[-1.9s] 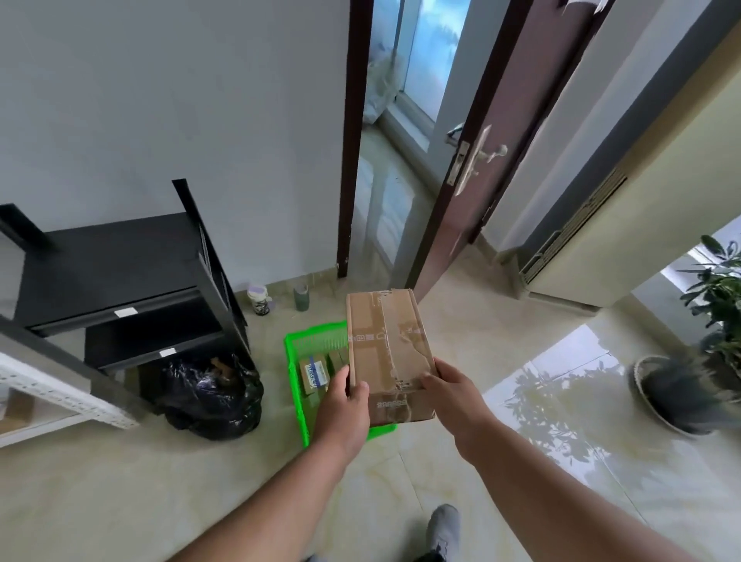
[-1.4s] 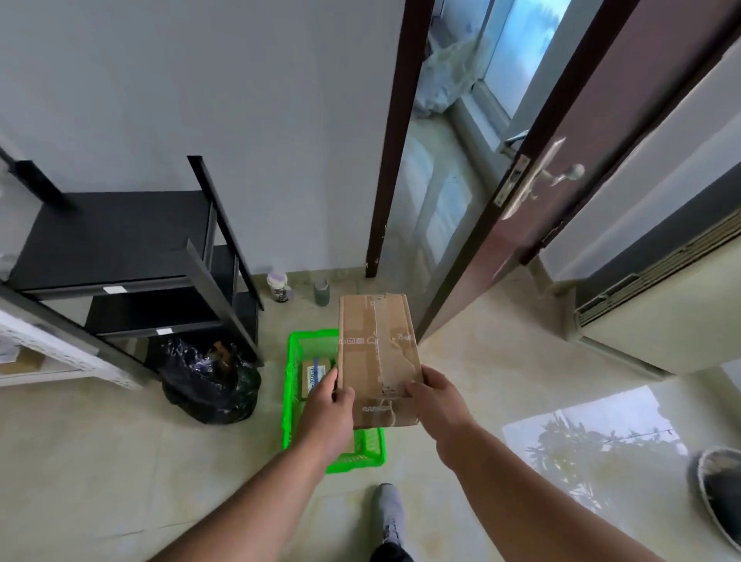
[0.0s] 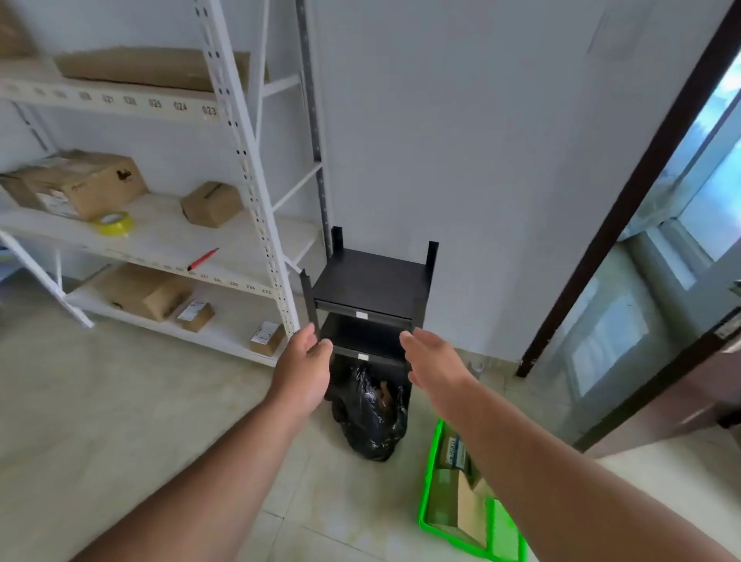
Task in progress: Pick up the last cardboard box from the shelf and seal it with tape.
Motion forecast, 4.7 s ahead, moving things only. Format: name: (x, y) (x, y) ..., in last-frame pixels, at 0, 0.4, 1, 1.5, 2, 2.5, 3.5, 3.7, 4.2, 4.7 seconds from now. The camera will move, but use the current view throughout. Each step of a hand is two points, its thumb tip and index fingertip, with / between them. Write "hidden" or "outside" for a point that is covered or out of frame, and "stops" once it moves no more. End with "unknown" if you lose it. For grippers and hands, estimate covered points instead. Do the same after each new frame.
small cardboard box with blue stripe: (212, 204) (212, 204) (212, 204) (212, 204) (212, 204) (212, 204) (212, 204) (212, 204) (203, 205) (165, 221)
left hand: (322, 340)/(315, 325) (207, 329)/(199, 311) (206, 249)/(200, 237) (161, 231)/(164, 223) (80, 214)/(87, 209) (103, 202)/(109, 199) (157, 186)/(160, 186) (168, 191)/(172, 190) (168, 196)/(175, 201) (127, 212)/(138, 212)
right hand: (398, 334)/(401, 334) (298, 318)/(315, 315) (268, 253)/(272, 256) (218, 230)/(232, 237) (136, 214)/(163, 223) (150, 206)/(171, 215) (193, 196)/(201, 203) (201, 197)/(211, 204) (197, 203)/(201, 208) (165, 223)/(162, 221)

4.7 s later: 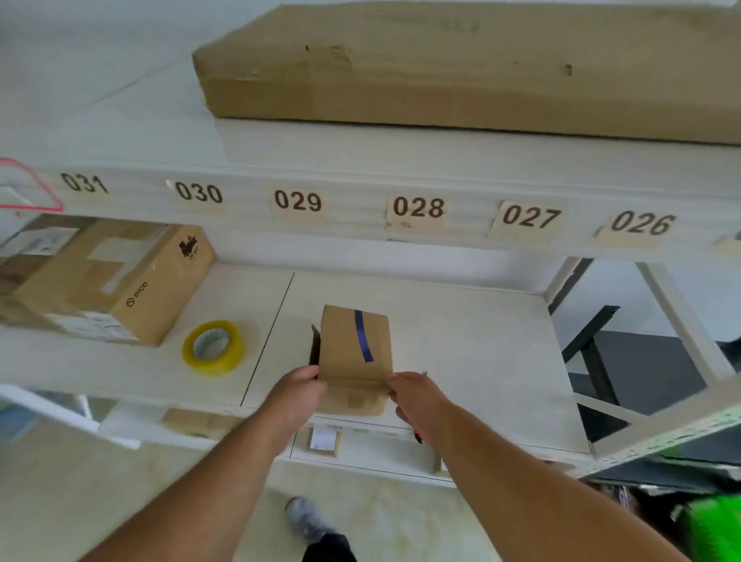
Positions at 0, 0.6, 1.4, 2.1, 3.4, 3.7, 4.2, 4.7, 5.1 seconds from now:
small cardboard box with blue stripe: (353, 359) (343, 370) (353, 374) (347, 366) (339, 367) stops
yellow tape roll: (213, 346) (213, 346) (213, 346) (213, 346) (216, 344) (212, 338) (238, 368) (257, 412) (251, 453)
left hand: (324, 385)/(323, 366) (339, 421)/(339, 387) (344, 385)/(329, 359) (340, 393)/(321, 359) (213, 365)/(219, 351) (200, 345)/(206, 337) (199, 366)/(207, 308) (228, 382)/(218, 396) (235, 339)/(232, 348)
right hand: (389, 383)/(386, 383) (367, 407)/(365, 417) (381, 385)/(380, 365) (373, 380)/(379, 357) (406, 391)/(428, 373) (302, 374)/(292, 359) (195, 397)/(215, 410) (222, 436)/(249, 411) (233, 377)/(225, 375)

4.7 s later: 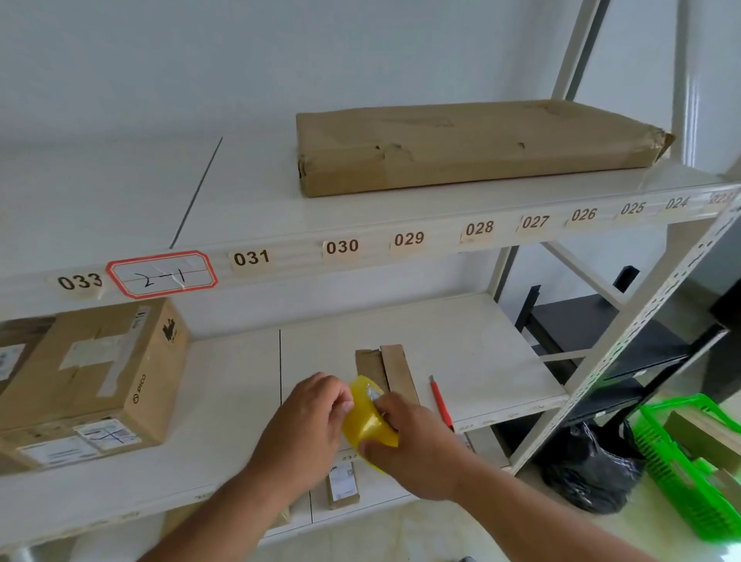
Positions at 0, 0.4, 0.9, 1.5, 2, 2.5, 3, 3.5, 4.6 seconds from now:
yellow tape roll: (369, 419) (393, 443) (390, 452) (403, 454) (459, 472) (427, 447) (416, 444) (412, 452) (407, 442)
left hand: (349, 398)/(347, 410) (357, 355)/(361, 361) (368, 367)/(374, 387) (378, 378)/(384, 385) (383, 324)/(388, 336) (374, 310)/(376, 320) (373, 318)/(375, 327) (370, 322)/(371, 331) (378, 346)/(370, 354)
right hand: (362, 440)/(370, 416) (367, 384)/(353, 389) (373, 391)/(351, 399) (387, 411)/(389, 403) (441, 453)/(435, 460) (418, 437)/(420, 453) (420, 430)/(412, 444) (412, 435)/(405, 452) (406, 431)/(404, 448)

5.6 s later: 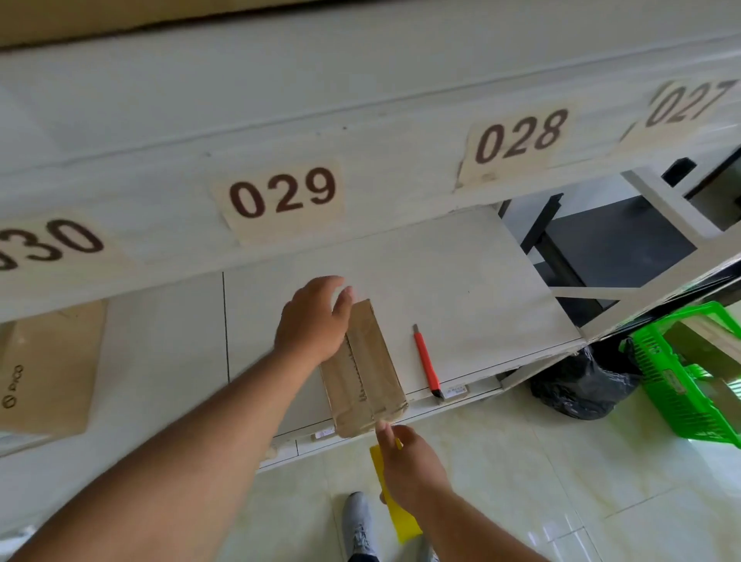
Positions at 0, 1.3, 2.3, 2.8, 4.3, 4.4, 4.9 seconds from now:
small cardboard box with blue stripe: (362, 371) (362, 371) (362, 371) (362, 371) (349, 344) (353, 341) (355, 340)
yellow tape roll: (395, 492) (377, 450) (371, 456) (371, 457) (359, 462) (360, 473) (347, 483)
red utility knife: (427, 362) (420, 353) (395, 407) (383, 404) hidden hidden hidden
left hand: (342, 292)/(341, 292) (373, 417)/(371, 414) (368, 407)/(367, 413) (366, 405)/(366, 413) (366, 408)/(368, 413) (370, 425)/(371, 428) (338, 432)/(346, 432)
right hand: (376, 416)/(375, 434) (431, 374)/(435, 376) (421, 414)/(413, 406) (401, 405)/(393, 398) (337, 411)/(354, 372) (346, 407)/(357, 370) (355, 403)/(353, 366)

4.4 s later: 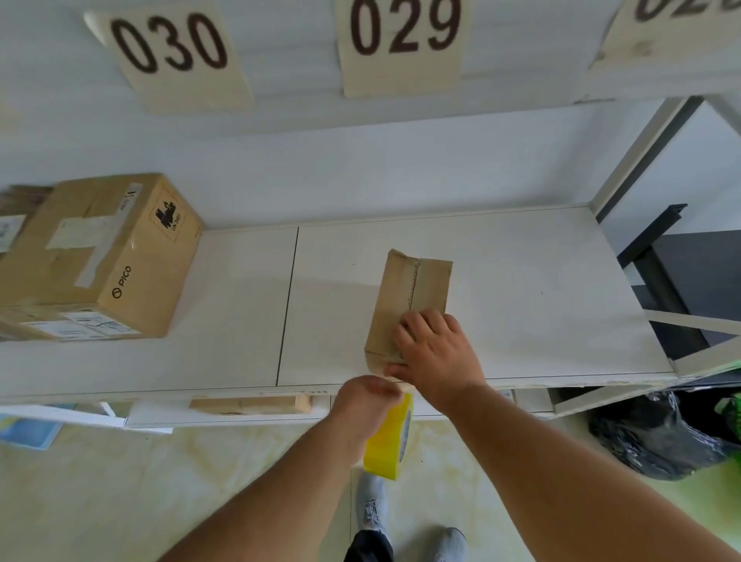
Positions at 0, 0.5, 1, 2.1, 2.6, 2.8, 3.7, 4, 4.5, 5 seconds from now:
yellow tape roll: (389, 436) (374, 439) (338, 433) outside outside outside (152, 541) (155, 502) (184, 420) (203, 330)
left hand: (408, 394)/(409, 397) (376, 389)/(383, 391) (332, 379)/(343, 362) outside/(25, 519) (124, 478)/(183, 415) (153, 484)/(200, 418) (195, 399)/(210, 372) (156, 431)/(232, 474) (204, 392)/(212, 426) (230, 349)/(218, 359)
right hand: (388, 371)/(406, 338) (397, 370)/(403, 334) (349, 401)/(365, 371) (167, 515)/(156, 479) (138, 538)/(145, 472) (142, 541)/(167, 459) (184, 521)/(223, 416) (193, 504)/(226, 406) (248, 356)/(223, 417) (430, 371)/(416, 384)

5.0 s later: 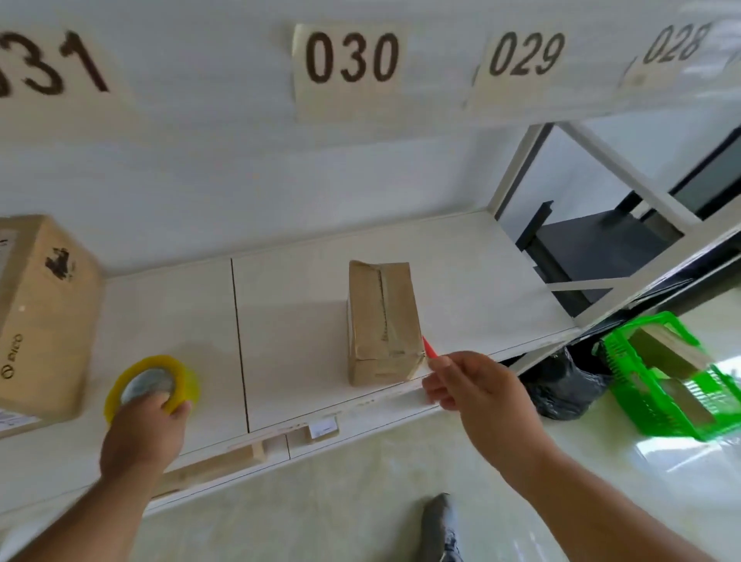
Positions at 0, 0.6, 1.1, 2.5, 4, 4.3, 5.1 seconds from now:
small cardboard box with blue stripe: (383, 321) (384, 313) (396, 311) (387, 324) (394, 310) (394, 311) (387, 320)
left hand: (186, 406)/(173, 422) (390, 323)/(361, 324) (368, 311)/(360, 326) (365, 315)/(361, 327) (357, 305)/(359, 317) (359, 309)/(359, 319) (366, 303)/(356, 323)
right hand: (439, 362)/(428, 378) (403, 339)/(404, 339) (402, 339)/(380, 328) (383, 279)/(397, 274) (400, 346)/(379, 352) (387, 330)/(384, 298) (379, 270)/(388, 273)

